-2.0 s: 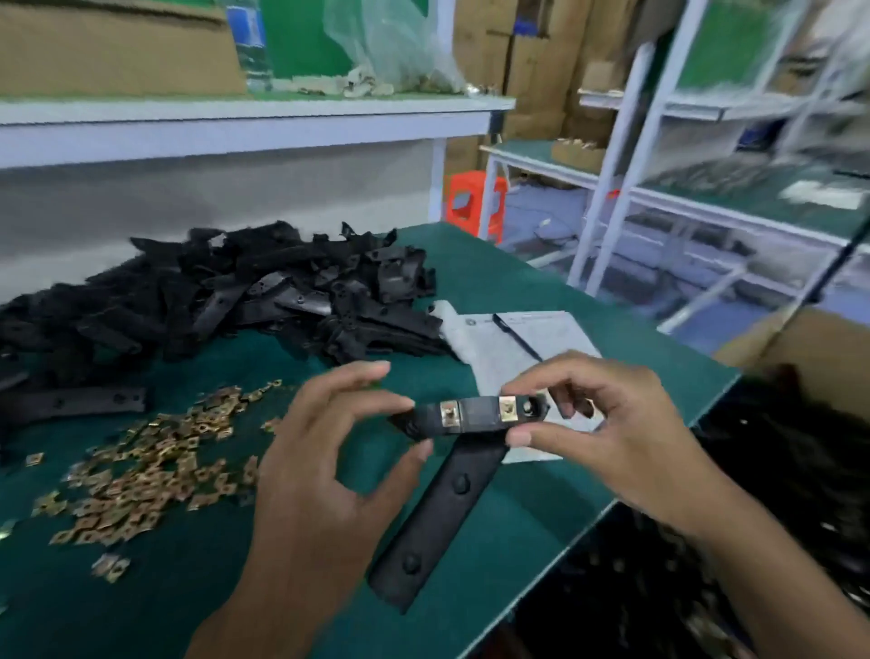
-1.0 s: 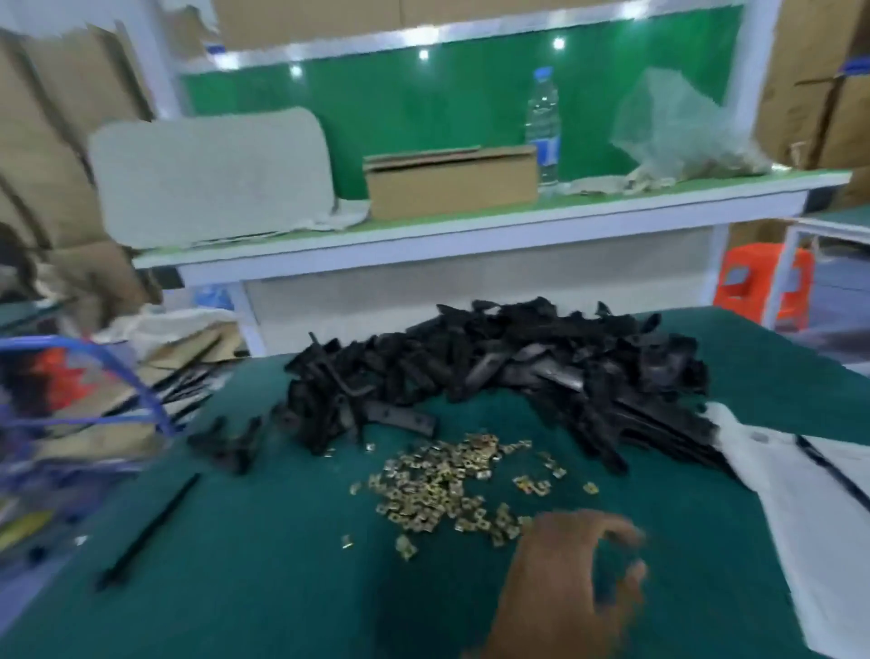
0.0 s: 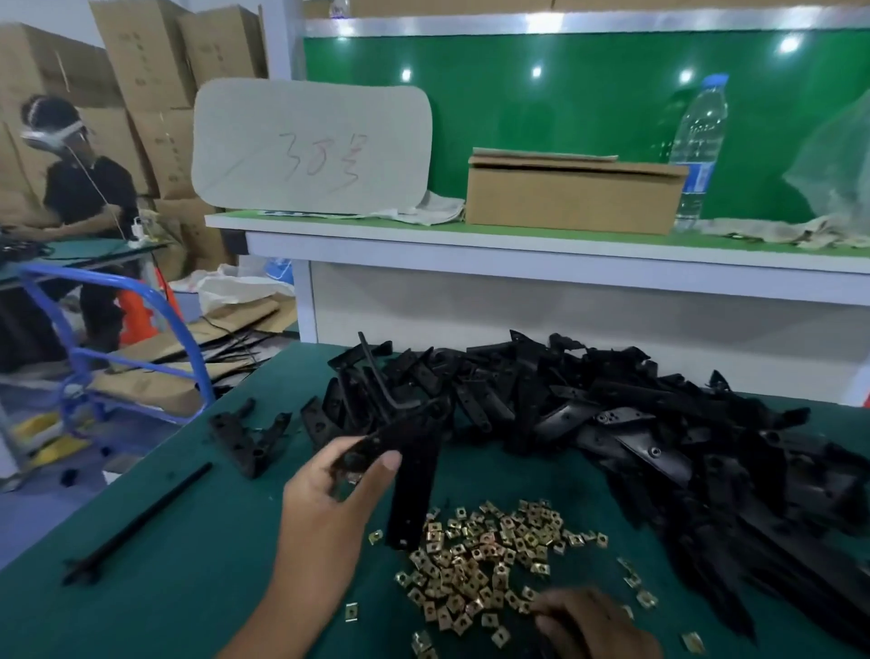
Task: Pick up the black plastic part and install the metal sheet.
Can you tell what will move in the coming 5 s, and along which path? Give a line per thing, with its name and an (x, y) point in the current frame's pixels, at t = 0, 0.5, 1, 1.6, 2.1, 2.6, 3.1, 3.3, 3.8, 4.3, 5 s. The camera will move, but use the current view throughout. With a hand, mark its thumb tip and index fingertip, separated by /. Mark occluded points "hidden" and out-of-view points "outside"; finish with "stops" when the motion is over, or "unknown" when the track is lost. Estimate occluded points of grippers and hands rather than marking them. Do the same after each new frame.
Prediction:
black plastic bracket: (489, 632) outside outside outside outside outside outside outside outside outside outside
brass metal clip: hidden (582, 589) (592, 572) (541, 619) (535, 636) (538, 648) outside stops
brass metal clip: hidden hidden hidden hidden hidden hidden hidden hidden (554, 604) (560, 596) (551, 630)

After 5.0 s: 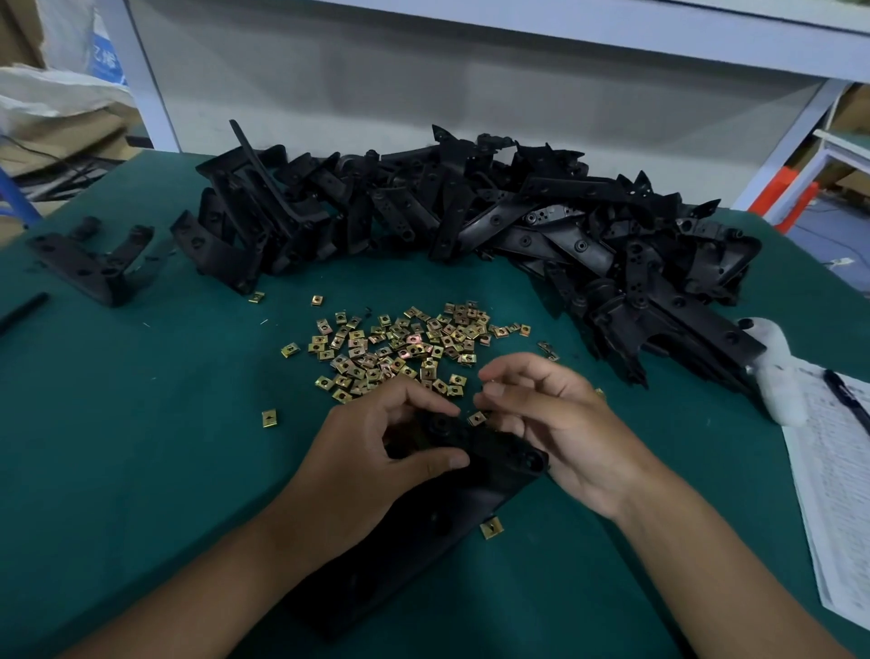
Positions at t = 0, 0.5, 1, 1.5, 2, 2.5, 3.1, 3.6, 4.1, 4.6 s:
black plastic bracket: (443, 507) (441, 506) (442, 503) (436, 497) (444, 489) (429, 472) (428, 476) (423, 472) (423, 466) (514, 457)
brass metal clip: (483, 394) (470, 412) (466, 412) (459, 424) (459, 421) (437, 395) (440, 405) (429, 395) (419, 389) (509, 367)
brass metal clip: hidden hidden hidden hidden (484, 406) (500, 372) (482, 393) (477, 401) (475, 396) (599, 376)
left hand: (478, 458)/(458, 411) (472, 456)/(457, 409) (467, 453)/(452, 408) (462, 441)/(461, 401) (456, 441)/(461, 403) (442, 418)/(440, 389) (452, 426)/(449, 393) (440, 420)/(433, 390) (431, 417)/(422, 382) (492, 399)/(488, 340)
right hand: (484, 395)/(478, 377) (473, 408)/(471, 402) (471, 406)/(470, 407) (484, 383)/(465, 411) (487, 402)/(490, 401) (501, 372)/(498, 347) (485, 389)/(475, 382) (479, 392)/(469, 383) (463, 418)/(470, 385) (590, 415)/(592, 353)

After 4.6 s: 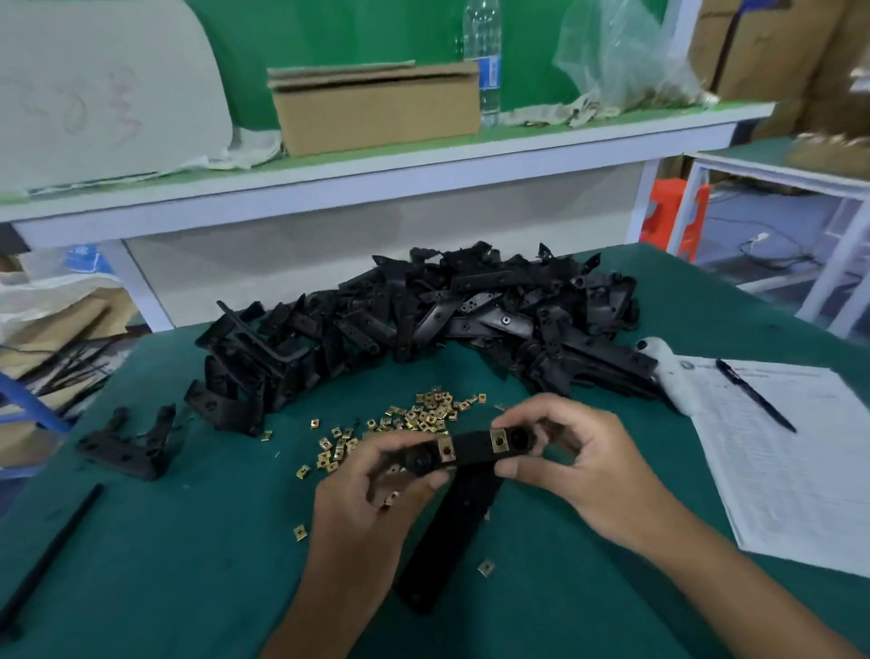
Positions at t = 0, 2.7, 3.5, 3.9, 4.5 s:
black plastic bracket: (226, 408) (226, 408) hidden hidden (431, 522)

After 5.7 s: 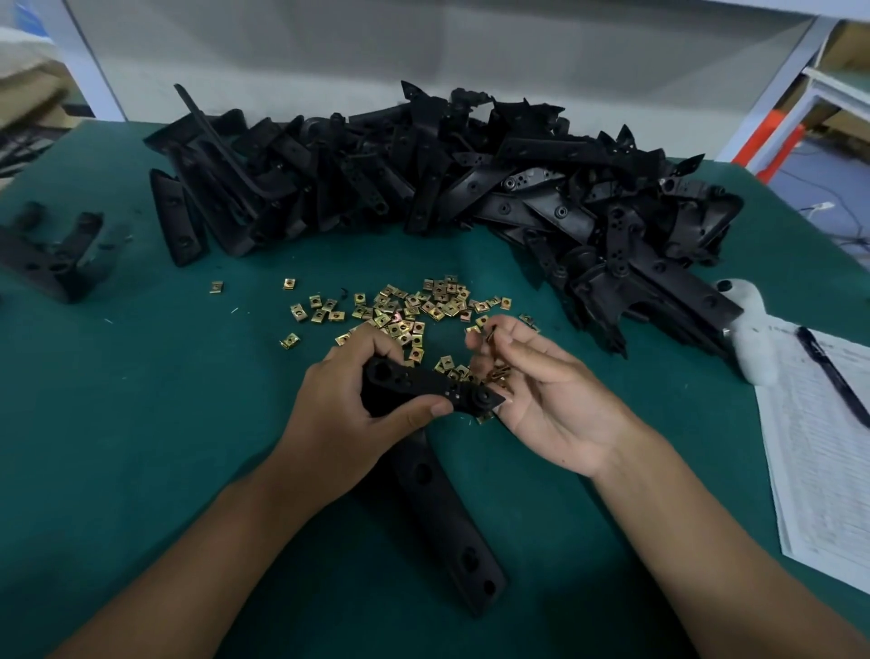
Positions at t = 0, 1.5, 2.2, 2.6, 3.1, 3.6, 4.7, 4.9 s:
black plastic bracket: (419, 459) (418, 444) (426, 459) (438, 463) (443, 460) (417, 463) (406, 442) (404, 439)
brass metal clip: (489, 334) (446, 373) (460, 389) (481, 398) (495, 402) (475, 413) hidden hidden
brass metal clip: hidden hidden (503, 328) (490, 336) (491, 342) (451, 366) (435, 360) (434, 359)
left hand: (445, 401)/(401, 370) (443, 393)/(394, 358) (454, 410)/(405, 374) (440, 408)/(432, 377) (448, 411)/(436, 362) (450, 392)/(441, 363) (426, 366)/(427, 357) (425, 363)/(427, 356)
right hand: (488, 338)/(480, 330) (486, 347)/(451, 356) (497, 329)/(485, 330) (495, 343)/(488, 327) (492, 337)/(488, 336) (455, 367)/(457, 356) (438, 368)/(447, 348) (447, 363)/(447, 355)

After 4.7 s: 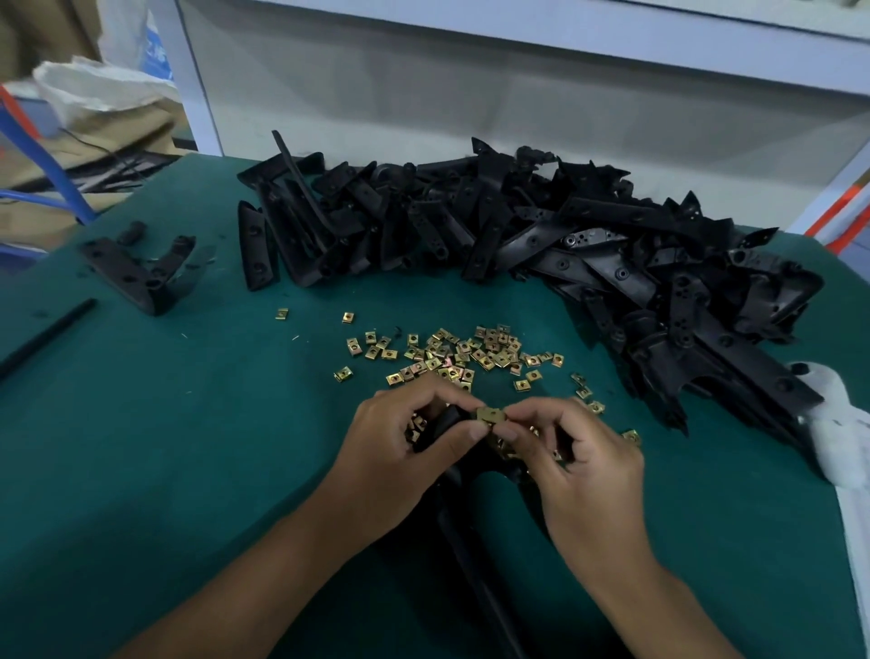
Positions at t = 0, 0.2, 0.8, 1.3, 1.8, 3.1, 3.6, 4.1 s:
black plastic bracket: (451, 496) (450, 492) (431, 474) (459, 484) (482, 508) (487, 500) (498, 500) (483, 446)
brass metal clip: hidden hidden hidden hidden (552, 473) hidden (555, 449) (515, 382)
brass metal clip: (489, 414) (487, 413) (533, 395) (525, 399) (513, 419) (506, 417) (503, 429) (461, 375)
left hand: (479, 419)/(480, 409) (480, 416)/(481, 409) (452, 394)/(454, 386) (474, 420)/(471, 372) (498, 447)/(495, 401) (491, 439)/(491, 387) (486, 437)/(482, 405) (447, 398)/(434, 364)
right hand: (493, 424)/(504, 405) (501, 419)/(502, 411) (542, 400)/(520, 400) (522, 403)/(524, 387) (524, 420)/(506, 409) (508, 444)/(492, 409) (499, 453)/(498, 407) (554, 428)/(562, 376)

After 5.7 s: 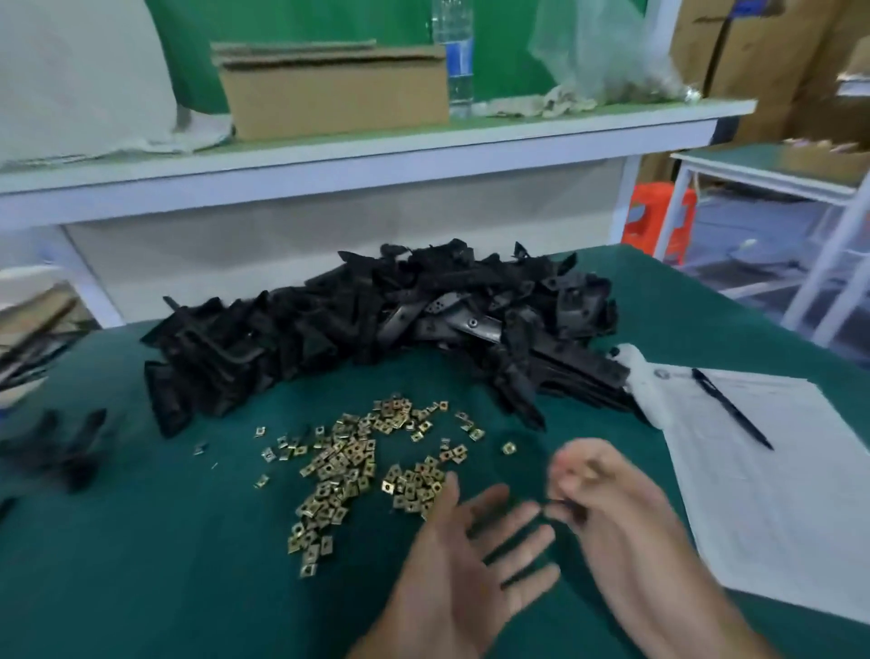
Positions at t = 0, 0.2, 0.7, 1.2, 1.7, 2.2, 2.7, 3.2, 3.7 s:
black plastic bracket: (582, 360) (582, 360) (550, 365) (358, 486) (320, 540) (347, 557) (352, 556) (372, 565) (377, 569)
brass metal clip: hidden hidden hidden hidden (425, 473) (423, 444) (434, 429) (404, 449) (399, 466)
left hand: (463, 474)/(517, 501) (402, 466)/(431, 468) (368, 477)/(368, 452) (346, 485)/(337, 435) (306, 519)/(311, 485) (344, 532)/(340, 483) (347, 535)/(342, 487) (359, 534)/(362, 482) (357, 529)/(361, 471)
right hand: (562, 480)/(564, 483) (428, 424)/(430, 419) (526, 378)/(535, 333) (352, 436)/(346, 447) (401, 497)/(410, 474) (422, 428)/(425, 425) (435, 446)/(418, 420) (408, 453)/(391, 442) (399, 460)/(391, 467)

